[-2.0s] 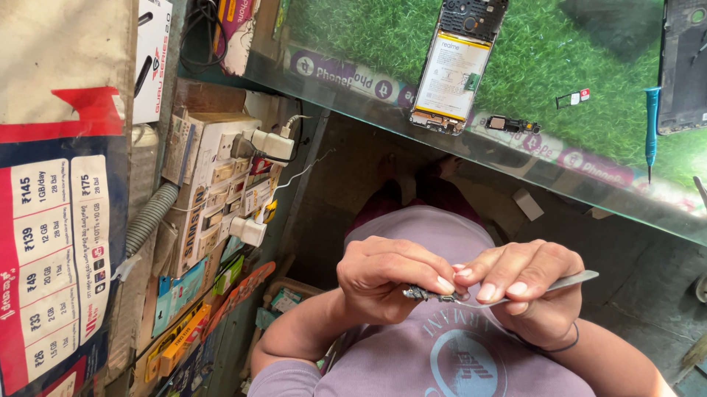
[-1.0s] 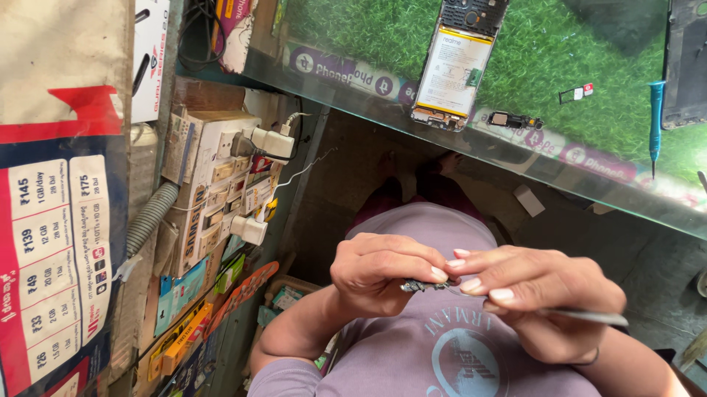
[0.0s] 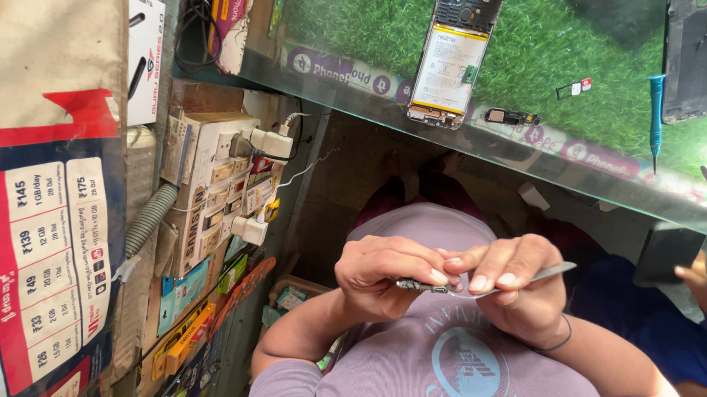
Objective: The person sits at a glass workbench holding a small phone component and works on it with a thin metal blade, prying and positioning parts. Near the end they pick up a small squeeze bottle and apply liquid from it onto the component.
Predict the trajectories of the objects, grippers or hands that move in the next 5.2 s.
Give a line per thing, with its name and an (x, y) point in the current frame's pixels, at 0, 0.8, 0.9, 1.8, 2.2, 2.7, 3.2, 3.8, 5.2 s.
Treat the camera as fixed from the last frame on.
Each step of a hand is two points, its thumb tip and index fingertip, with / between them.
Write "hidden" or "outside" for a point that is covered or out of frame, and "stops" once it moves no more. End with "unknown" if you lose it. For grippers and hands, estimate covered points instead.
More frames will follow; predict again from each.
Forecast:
small phone circuit board: (424, 287) (424, 281) (424, 278) (428, 307) (440, 335) (433, 294) (431, 299) (429, 295) (422, 283)
curved metal tweezers: (521, 280) (544, 311) (532, 291) (523, 286) (544, 310) (571, 319) (563, 321) (541, 289) (519, 277)
left hand: (438, 272)/(437, 274) (430, 267)/(433, 268) (437, 267)/(435, 268) (448, 299)/(443, 296) (452, 328)/(450, 321) (451, 290)/(444, 279) (446, 287)/(444, 282) (437, 280)/(436, 278) (445, 281)/(435, 272)
right hand: (505, 302)/(508, 289) (488, 298)/(497, 297) (482, 292)/(491, 285) (515, 304)/(517, 290) (534, 330)/(542, 311) (516, 323)/(533, 311) (489, 316)/(516, 305) (486, 300)/(504, 291) (496, 301)/(509, 285)

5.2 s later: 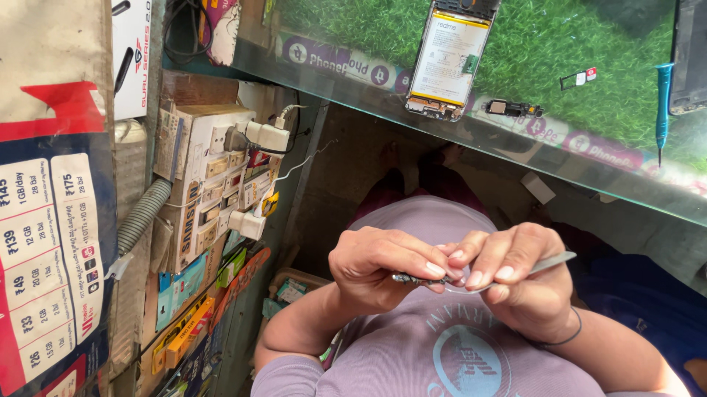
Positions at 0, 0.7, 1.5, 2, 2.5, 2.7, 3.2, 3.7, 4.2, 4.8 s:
curved metal tweezers: (519, 273) (550, 313) (522, 272) (537, 290) (509, 269) (510, 266) (516, 268) (507, 265) (530, 300) (500, 269)
left hand: (444, 277)/(433, 268) (434, 264)/(432, 266) (438, 273)/(431, 267) (438, 270)/(432, 268) (443, 279)/(433, 271) (443, 283)/(431, 270) (443, 277)/(433, 270) (440, 277)/(430, 269) (440, 276)/(432, 273) (425, 285)/(412, 279)
right hand: (495, 298)/(509, 282) (484, 305)/(504, 297) (494, 291)/(509, 278) (481, 296)/(499, 287) (485, 292)/(498, 278) (489, 289)/(503, 273) (485, 288)/(496, 276) (486, 285)/(498, 277) (483, 307)/(499, 297) (496, 285)/(500, 268)

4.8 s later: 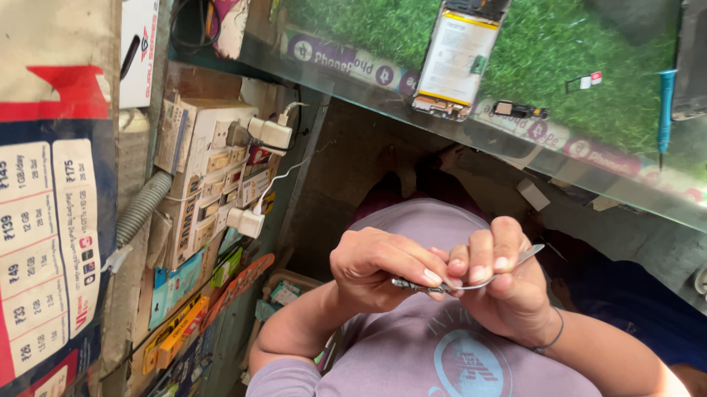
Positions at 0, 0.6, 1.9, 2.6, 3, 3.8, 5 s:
small phone circuit board: (420, 287) hidden (418, 250) (429, 264) (429, 270) (426, 262) (436, 298)
curved metal tweezers: (504, 270) (555, 315) (563, 288) (527, 284) (498, 276) (508, 263) hidden
left hand: (428, 285)/(416, 278) (433, 353)/(453, 383) (434, 256)/(430, 241) (418, 270)/(415, 267) (413, 267)/(418, 273) (436, 259)/(407, 235) (410, 250)/(396, 235)
right hand: (500, 286)/(503, 269) (553, 367)/(549, 337) (526, 294)/(536, 289) (475, 268)/(476, 256) (432, 275)/(441, 246) (445, 266)/(449, 250) (458, 289)/(459, 287)

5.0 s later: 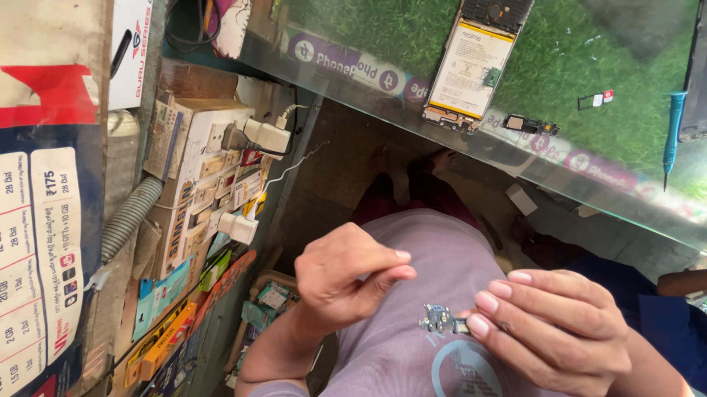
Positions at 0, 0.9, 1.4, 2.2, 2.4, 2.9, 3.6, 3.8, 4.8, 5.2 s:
small phone circuit board: (445, 322) (423, 307) (345, 307) (345, 323) (345, 322) (343, 322) (352, 321) (353, 318) (360, 318) (362, 315)
curved metal tweezers: hidden (510, 306) (467, 291) (437, 310) (436, 307) (430, 299) (434, 291) (438, 291) (429, 288) (435, 289)
left hand: (415, 269)/(403, 253) (418, 297)/(425, 297) (356, 299)/(352, 294) (347, 304)/(346, 307) (348, 302)/(346, 305) (353, 306)/(345, 308) (359, 298)/(353, 304) (360, 297)/(356, 304) (373, 302)/(364, 304) (370, 297)/(365, 303)
right hand: (466, 312)/(470, 313) (444, 304)/(457, 269) (424, 301)/(413, 294) (412, 321)/(419, 306) (408, 319)/(416, 304) (409, 319)/(420, 299) (424, 309)/(435, 291) (427, 310)/(438, 292) (424, 304)/(429, 289) (433, 304)/(441, 289)

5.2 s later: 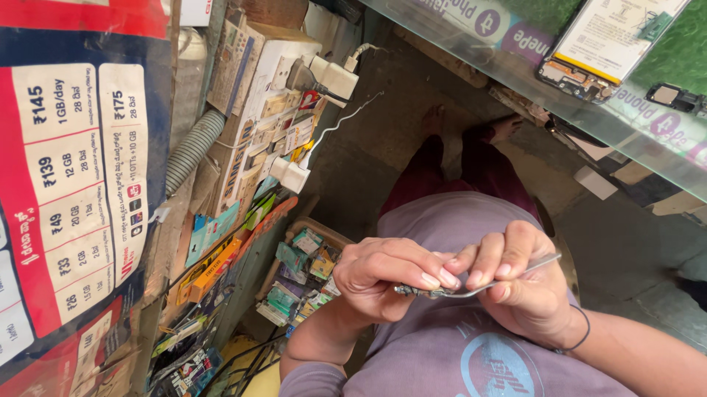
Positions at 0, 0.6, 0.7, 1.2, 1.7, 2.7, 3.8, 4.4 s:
small phone circuit board: (420, 291) (422, 296) (423, 294) (427, 285) (431, 313) (441, 314) (443, 305) (438, 291)
curved metal tweezers: (505, 277) (527, 299) (519, 292) (533, 260) (615, 352) (577, 395) (558, 386) (589, 354)
left hand: (430, 273)/(427, 280) (425, 291)/(428, 282) (429, 290)/(428, 281) (442, 270)/(436, 276) (437, 319)/(438, 301) (439, 318)/(442, 297) (444, 303)/(450, 288) (434, 272)/(439, 277)
right hand: (500, 293)/(512, 278) (493, 303)/(515, 296) (489, 301)/(508, 289) (540, 272)/(531, 259) (560, 352)/(540, 323) (507, 334)/(509, 323) (499, 351)/(494, 320) (517, 299)/(506, 294)

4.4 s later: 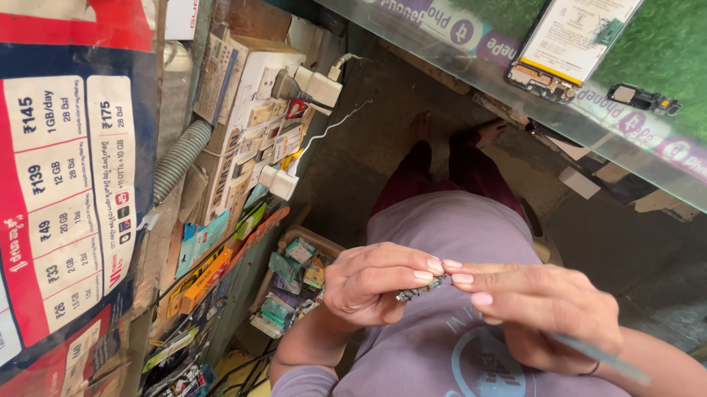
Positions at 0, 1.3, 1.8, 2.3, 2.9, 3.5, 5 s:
small phone circuit board: (422, 288) (424, 292) (412, 292) (421, 326) (441, 280) (462, 303) (522, 394)
curved metal tweezers: (563, 340) (558, 339) (576, 288) (595, 319) (618, 216) outside hidden
left hand: (418, 270)/(422, 274) (422, 270)/(426, 271) (427, 276)/(420, 277) (416, 342)/(429, 307) (454, 273)/(457, 276) (475, 298)/(480, 299) (519, 390)/(525, 385)
right hand: (497, 293)/(485, 287) (501, 305)/(482, 293) (509, 286)/(507, 288) (535, 316)/(533, 317) (614, 217)/(642, 195) outside (527, 169)/(537, 160)

